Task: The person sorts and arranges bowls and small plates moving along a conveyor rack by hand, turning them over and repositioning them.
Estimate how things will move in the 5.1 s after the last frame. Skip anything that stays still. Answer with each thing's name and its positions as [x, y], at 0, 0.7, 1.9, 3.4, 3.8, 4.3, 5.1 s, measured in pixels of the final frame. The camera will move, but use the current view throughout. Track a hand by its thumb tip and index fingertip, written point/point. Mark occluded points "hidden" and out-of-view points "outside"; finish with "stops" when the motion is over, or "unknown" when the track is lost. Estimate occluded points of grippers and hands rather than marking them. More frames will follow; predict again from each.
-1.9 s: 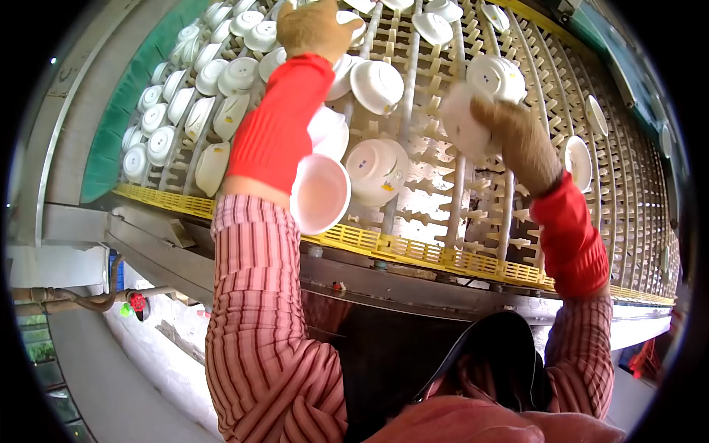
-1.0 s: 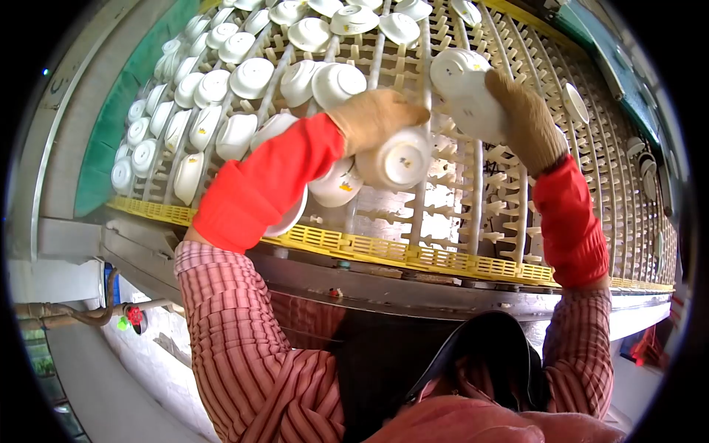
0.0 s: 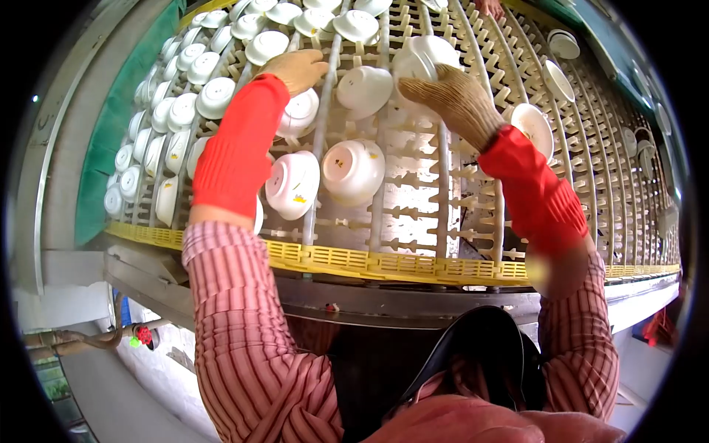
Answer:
white bowl: [427, 64] [317, 51] [317, 51] [317, 51] [317, 51] hidden hidden
white bowl with yellow stain: [353, 171] [353, 171] [353, 171] [353, 171] [353, 171] [353, 171] [431, 50]
white bowl: [257, 214] hidden [384, 230] [360, 162] stops
white bowl: [558, 81] [558, 81] [558, 81] [564, 76] [558, 83] [529, 141] [529, 149]
small white dish: hidden hidden [205, 180] [202, 134] [442, 210] [420, 185] hidden
left hand: [321, 67]/[318, 66] [289, 191]/[275, 161] [401, 192]/[412, 185] [198, 127]/[195, 110] [432, 215]/[441, 169] [433, 194]/[438, 155] [449, 30]/[415, 27]
right hand: [405, 78]/[420, 85] [361, 54]/[357, 37] [452, 35]/[440, 17] [551, 98]/[557, 68] [555, 93]/[560, 95] [577, 120]/[564, 115] [597, 217]/[596, 198]

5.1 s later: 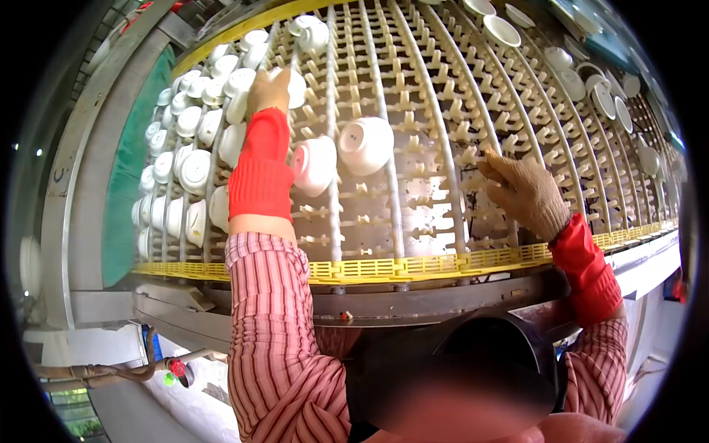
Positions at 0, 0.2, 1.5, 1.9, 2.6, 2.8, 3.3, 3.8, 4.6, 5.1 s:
white bowl with yellow stain: [288, 89] [287, 87] [308, 98] stops
small white dish: hidden hidden hidden [665, 175] [654, 148] [648, 159] [627, 184] [605, 199] [479, 189] [479, 189]
white bowl: hidden hidden hidden [632, 120] [632, 120] [632, 120] [593, 94] [607, 133] [526, 122] [526, 122]
white bowl: hidden hidden hidden hidden hidden hidden hidden [618, 100] [609, 97] [604, 109]
left hand: [284, 68]/[268, 76] [272, 68]/[271, 60] [360, 227]/[358, 211] [502, 176]/[481, 173] [620, 209]/[616, 188] [644, 215]/[646, 180] [627, 210]/[621, 204] [606, 176]/[599, 169] [591, 174]/[576, 141] [616, 192]/[615, 173]
right hand: [492, 189]/[491, 165] [492, 194]/[489, 160] [571, 242]/[563, 220] [662, 184]/[663, 180] [644, 153]/[645, 157] [645, 176]/[640, 172] [592, 82]/[590, 66] [618, 126]/[614, 110] [611, 118]/[610, 90] [618, 104]/[607, 97]

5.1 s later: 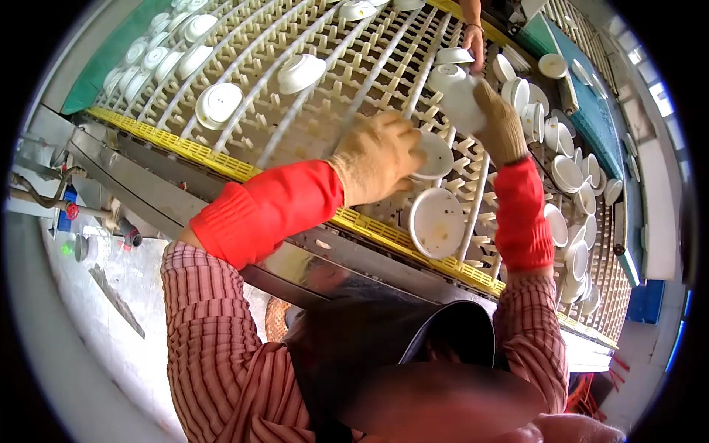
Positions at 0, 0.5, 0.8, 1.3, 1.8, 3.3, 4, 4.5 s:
white dish with food specks: [436, 223] [436, 223] [436, 223] [436, 223] [451, 226] [303, 127] stops
small white dish: [430, 155] [367, 154] [253, 127] stops
white bowl: [463, 105] [353, 77] stops
white bowl: hidden hidden [534, 117] [520, 130] [431, 56] [407, 74] stops
white bowl: hidden hidden hidden hidden [476, 179] [408, 129] [408, 133] [413, 125]
white bowl: hidden hidden hidden hidden hidden [565, 165] [438, 119] [438, 119]
black chopstick: hidden hidden hidden hidden hidden [522, 150] [524, 140] [525, 133]
left hand: [404, 181]/[410, 158] [375, 122]/[384, 119] [271, 88]/[253, 84] [426, 196]/[438, 183] [439, 240]/[431, 229] [408, 142]/[402, 105] [408, 150]/[406, 109] [414, 147]/[414, 115]
right hand: [470, 93]/[470, 91] [499, 113]/[507, 105] [531, 120]/[546, 117] [519, 126]/[520, 131] [458, 78]/[453, 72] [548, 171]/[556, 170] [515, 138]/[524, 127] [533, 155]/[534, 153]

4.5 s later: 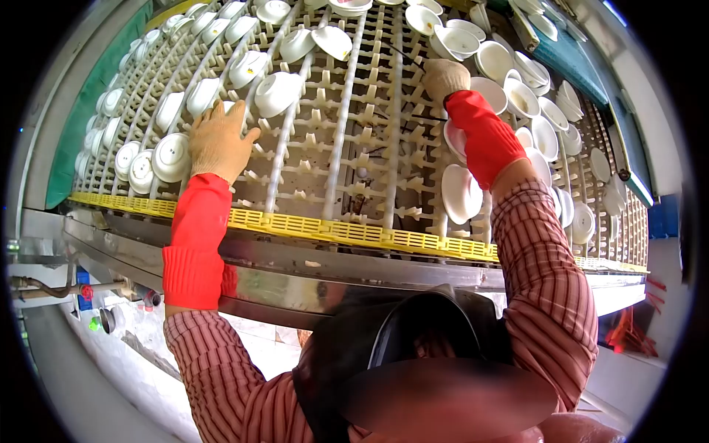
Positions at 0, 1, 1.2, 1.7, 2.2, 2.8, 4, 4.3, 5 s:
white bowl: [456, 138] [489, 149] [384, 146] [334, 168] [357, 169] stops
white bowl: [461, 194] [461, 194] [461, 194] [461, 194] [449, 176] [479, 183] [326, 164] stops
white bowl with dark residue: hidden [477, 93] [483, 113] [331, 82] stops
white bowl: hidden hidden hidden hidden [501, 88] [381, 98] stops
white bowl: hidden hidden hidden [527, 108] [527, 108] [527, 108] [527, 108] [501, 90] [455, 81]
black chopstick: [408, 58] [438, 114] stops
left hand: [250, 129]/[238, 102] [481, 164]/[464, 156] [386, 91]/[376, 113] [328, 123]/[303, 124] [477, 228]/[495, 206] [481, 171]/[482, 165] [313, 144]/[303, 128] [484, 172]/[486, 145] [527, 170]/[518, 168]
right hand: [427, 75]/[432, 74] [471, 103]/[473, 100] [475, 101]/[478, 89] [413, 80]/[418, 75] [486, 97]/[495, 92] [447, 91]/[445, 82] [479, 64]/[475, 59] [490, 106]/[493, 86] [486, 77]/[487, 67]

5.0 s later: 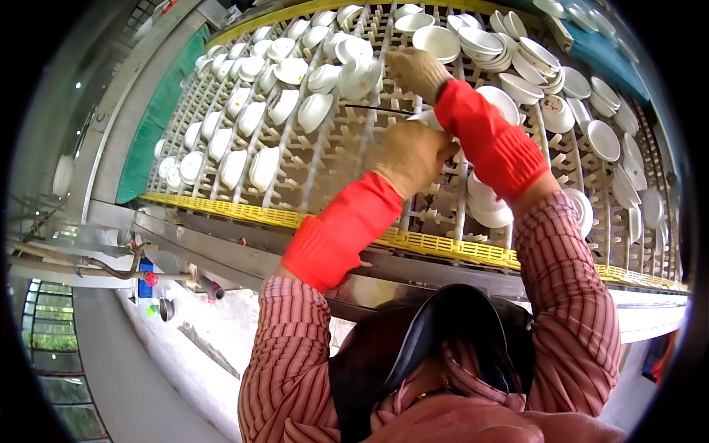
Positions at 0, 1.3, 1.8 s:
black chopstick: [380, 109] [380, 109] [415, 121]
left hand: [448, 146]/[441, 146] [338, 133]/[327, 125] [382, 107]/[379, 107]
right hand: [401, 62]/[400, 51] [503, 86]/[514, 71] [516, 74]/[503, 71]

